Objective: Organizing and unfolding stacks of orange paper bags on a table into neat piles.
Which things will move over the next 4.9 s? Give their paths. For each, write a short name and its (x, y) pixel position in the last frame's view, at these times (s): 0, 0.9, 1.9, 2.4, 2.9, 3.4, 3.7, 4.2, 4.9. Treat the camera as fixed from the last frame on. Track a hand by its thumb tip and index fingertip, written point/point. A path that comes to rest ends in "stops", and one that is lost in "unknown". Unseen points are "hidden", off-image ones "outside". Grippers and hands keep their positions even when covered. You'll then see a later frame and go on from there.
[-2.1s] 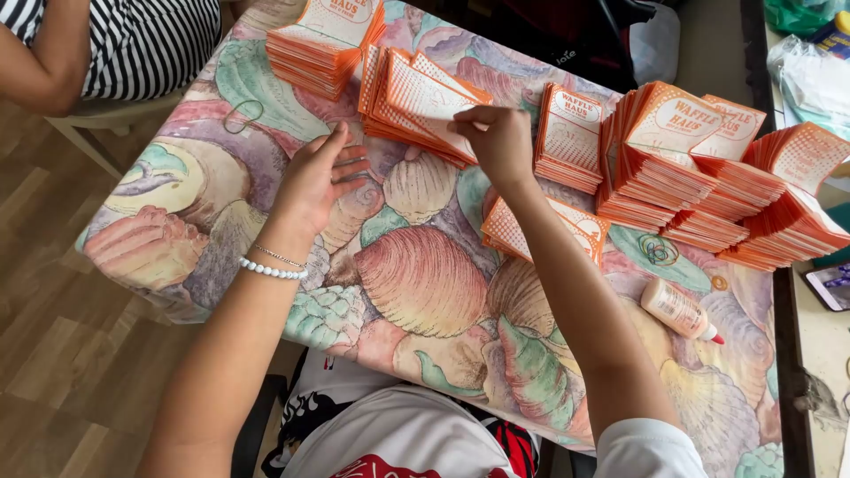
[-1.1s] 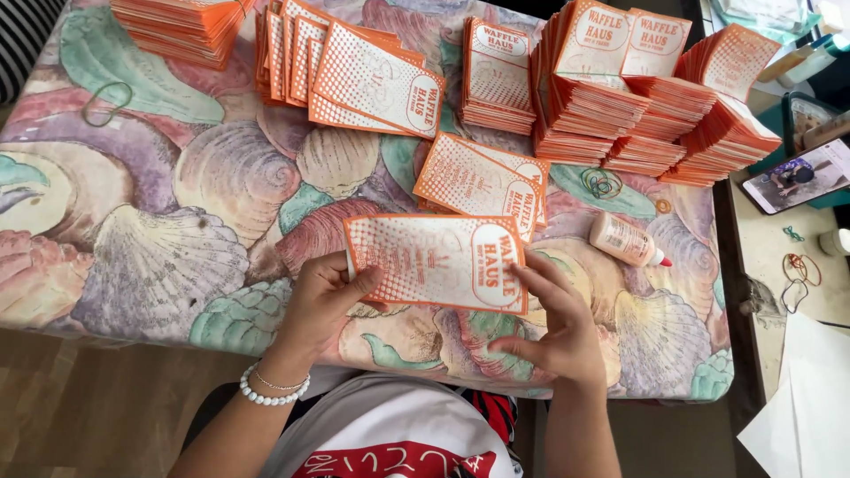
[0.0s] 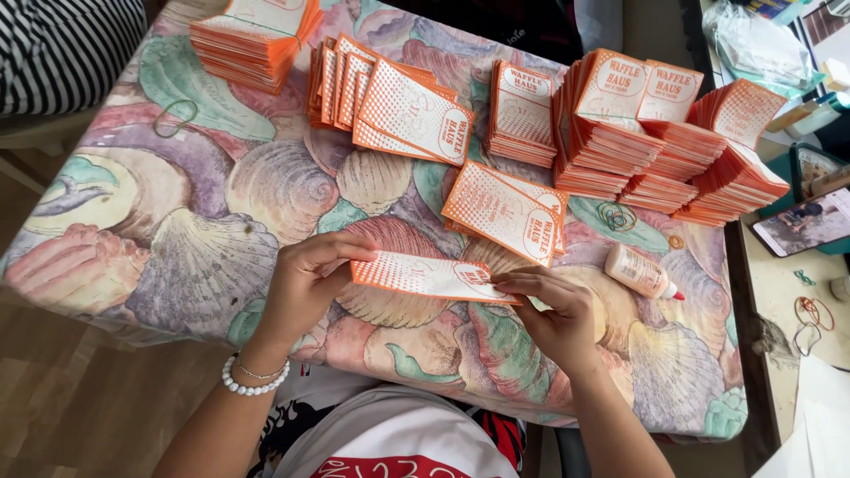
large stack of orange paper bags: (388, 104) (388, 104) (386, 99) (392, 94) (395, 108) (396, 119) (407, 119) stops
orange Waffle Haus paper bag: (436, 278) (407, 131) (386, 126) (387, 127) hidden hidden hidden hidden hidden
orange Waffle Haus paper bag: hidden hidden hidden hidden hidden hidden (395, 91) (440, 219) (465, 372)
left hand: (365, 266)/(376, 260) (320, 80)/(329, 67) (363, 112)/(333, 87) (378, 113)/(363, 76) (366, 124)/(359, 78) (370, 146)/(361, 110) (363, 124)/(360, 119) (368, 203)/(415, 175) (438, 337)/(432, 338)
right hand: (497, 292)/(492, 290) (476, 139)/(448, 137) (421, 132)/(447, 115) (421, 131)/(437, 107) (446, 134)/(434, 100) (450, 129)/(429, 109) (444, 128)/(433, 124) (496, 207)/(509, 199) (510, 361)/(529, 302)

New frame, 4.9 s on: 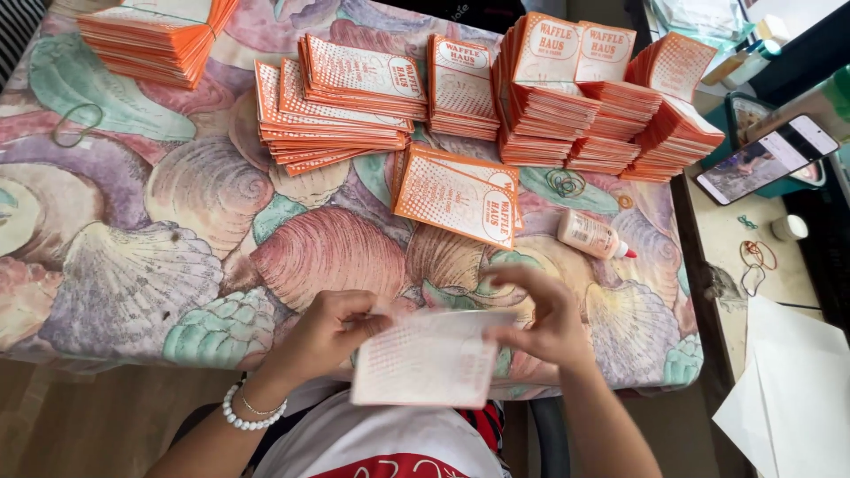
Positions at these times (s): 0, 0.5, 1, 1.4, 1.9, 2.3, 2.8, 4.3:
large stack of orange paper bags: (343, 104) (343, 104) (343, 104) (348, 75) (329, 71) stops
small stack of orange paper bags: (457, 195) (456, 194) (448, 198) (456, 184) (460, 189) (448, 175) (451, 175) (457, 185)
orange Waffle Haus paper bag: (425, 356) (310, 321) (326, 306) stops
left hand: (395, 323)/(390, 326) (247, 274)/(279, 263) (373, 172)/(377, 77) (365, 131)/(358, 83) (400, 146)/(395, 104) (425, 174)/(423, 143) (401, 194)/(408, 154) (413, 222)/(422, 162)
right hand: (469, 338)/(483, 277) (453, 243)/(433, 128) (452, 240)/(424, 141) (465, 223)/(431, 127) (437, 190)/(432, 123) (446, 164)/(427, 122) (491, 200)/(519, 133) (475, 226)/(506, 134)

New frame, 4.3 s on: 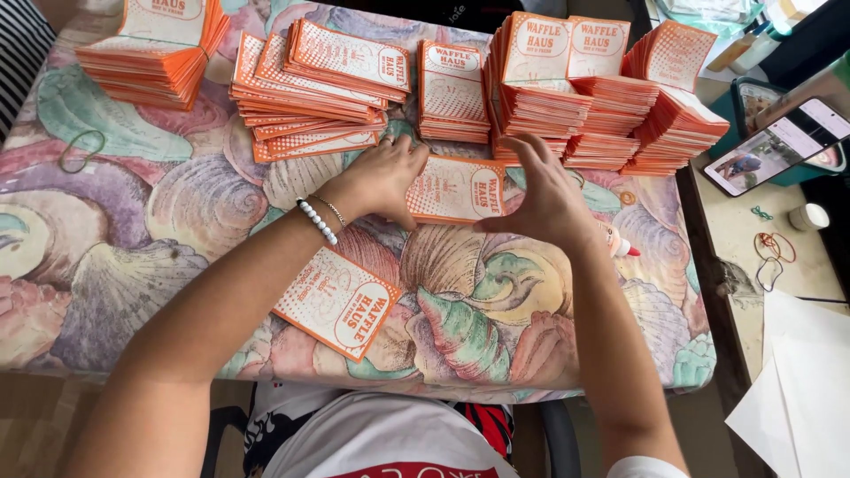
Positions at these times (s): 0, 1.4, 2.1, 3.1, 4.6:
left hand: (412, 229)/(419, 168) (432, 194)/(421, 155) (414, 237)/(421, 163) (405, 220)/(428, 141) (405, 212)/(431, 130)
right hand: (473, 231)/(501, 136) (421, 194)/(420, 158) (466, 233)/(446, 140) (476, 182)/(511, 144) (484, 221)/(499, 144)

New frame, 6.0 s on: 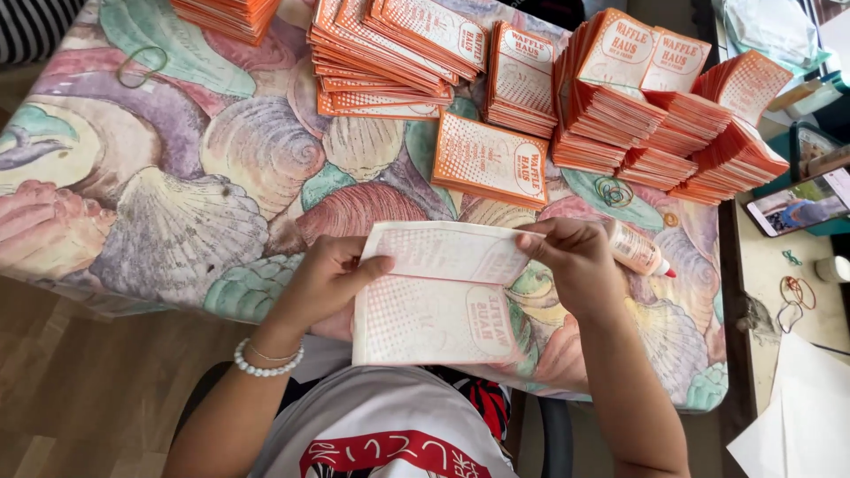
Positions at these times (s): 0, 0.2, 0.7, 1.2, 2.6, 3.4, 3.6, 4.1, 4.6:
orange Waffle Haus paper bag: (438, 292) (449, 276) (458, 281) (450, 275) (400, 230) (475, 296) (468, 287) stops
orange Waffle Haus paper bag: hidden hidden hidden (475, 275) (474, 311) (493, 332) (498, 337) stops
orange Waffle Haus paper bag: hidden hidden hidden hidden hidden hidden hidden (431, 28) (467, 135)
left hand: (392, 268)/(392, 271) (395, 254)/(393, 269) (384, 253)/(384, 272) (378, 245)/(372, 270) (308, 223)/(344, 205) (433, 337)/(499, 244) (467, 294)/(491, 199) (383, 24)/(386, 55) (427, 117)/(425, 93)
right hand: (509, 238)/(513, 231) (495, 281)/(515, 223) (509, 267)/(507, 265) (533, 268)/(536, 249) (540, 318)/(515, 307) (494, 346)/(528, 255) (514, 340)/(524, 226) (513, 249)/(513, 227) (549, 182)/(563, 142)

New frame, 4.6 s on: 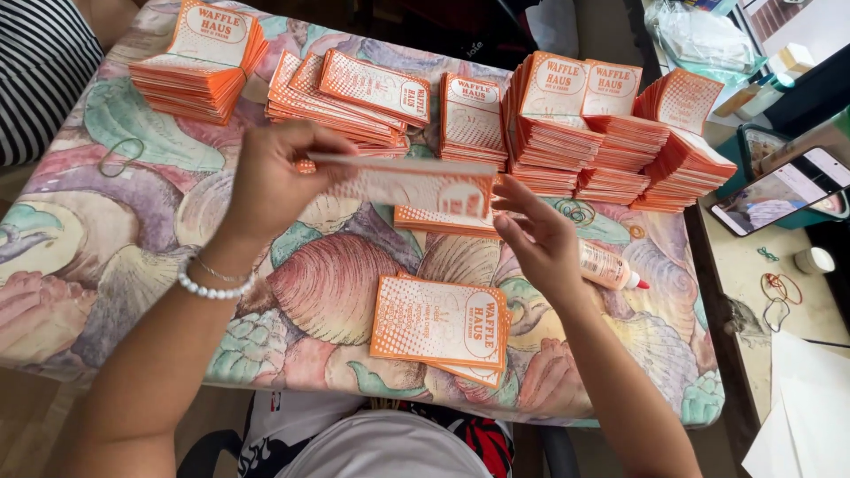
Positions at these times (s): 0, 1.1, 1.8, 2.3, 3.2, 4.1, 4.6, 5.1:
orange Waffle Haus paper bag: (405, 186) (453, 215) (423, 232) (302, 218) (367, 277) (441, 328) stops
orange Waffle Haus paper bag: hidden hidden (476, 234) (437, 323) hidden hidden hidden hidden
orange Waffle Haus paper bag: hidden hidden hidden hidden (478, 291) (410, 276) (410, 276) hidden
orange Waffle Haus paper bag: hidden hidden hidden hidden hidden (374, 88) (383, 89) (391, 281)
left hand: (366, 175)/(360, 155) (380, 221)/(377, 237) (367, 203)/(368, 213) (256, 225)/(261, 245) (303, 261)/(308, 254) (374, 309)/(395, 297) (352, 301)/(373, 282) (337, 254)/(348, 218)
right hand: (493, 218)/(501, 179) (506, 238)/(520, 202) (528, 233)/(537, 223) (515, 323)/(466, 309) (527, 288)/(534, 290) (426, 131)/(410, 99) (419, 113)/(415, 110) (436, 251)/(443, 244)

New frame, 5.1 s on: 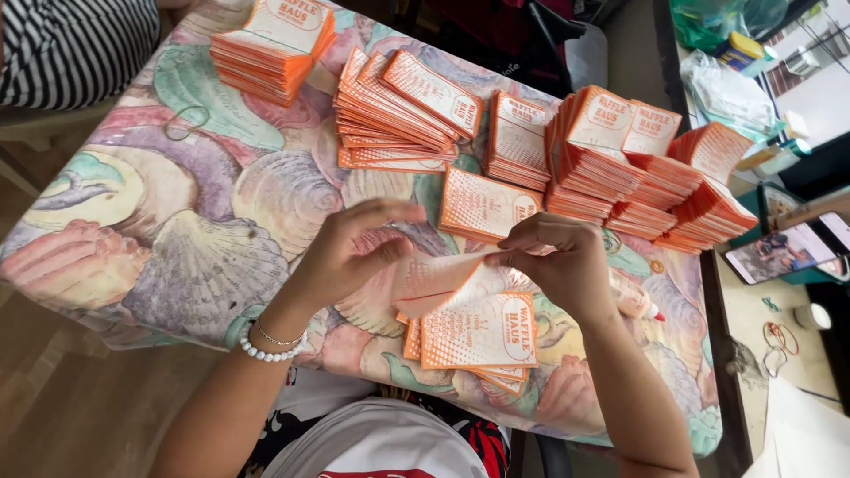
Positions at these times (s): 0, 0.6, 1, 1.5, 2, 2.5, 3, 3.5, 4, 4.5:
orange Waffle Haus paper bag: (449, 279) (485, 306) (492, 307) (475, 303) (327, 221) (460, 297) (371, 255) (460, 351) (467, 362) (440, 348)
orange Waffle Haus paper bag: hidden hidden hidden (499, 307) (477, 324) hidden hidden hidden hidden hidden
orange Waffle Haus paper bag: hidden hidden hidden hidden hidden (483, 300) (488, 327) (492, 306) stops
orange Waffle Haus paper bag: (434, 90) (434, 90) (434, 90) (434, 90) (434, 90) (434, 90) (434, 90) (434, 90) (435, 93) (428, 138)
left hand: (412, 246)/(424, 214) (434, 264)/(436, 275) (407, 274)/(410, 286) (417, 273)/(414, 286) (266, 229)/(266, 211) (393, 262)/(396, 264) (313, 236)/(315, 231) (414, 300)/(443, 310) (413, 309)/(446, 314) (377, 216)/(376, 197)
right hand: (492, 256)/(501, 251) (526, 291)/(547, 251) (546, 302)/(551, 288) (534, 302)/(542, 298) (545, 331)/(518, 326) (520, 292)/(525, 298) (549, 333)/(522, 324) (519, 161)/(510, 139) (467, 142)/(468, 143) (506, 133)/(513, 127)

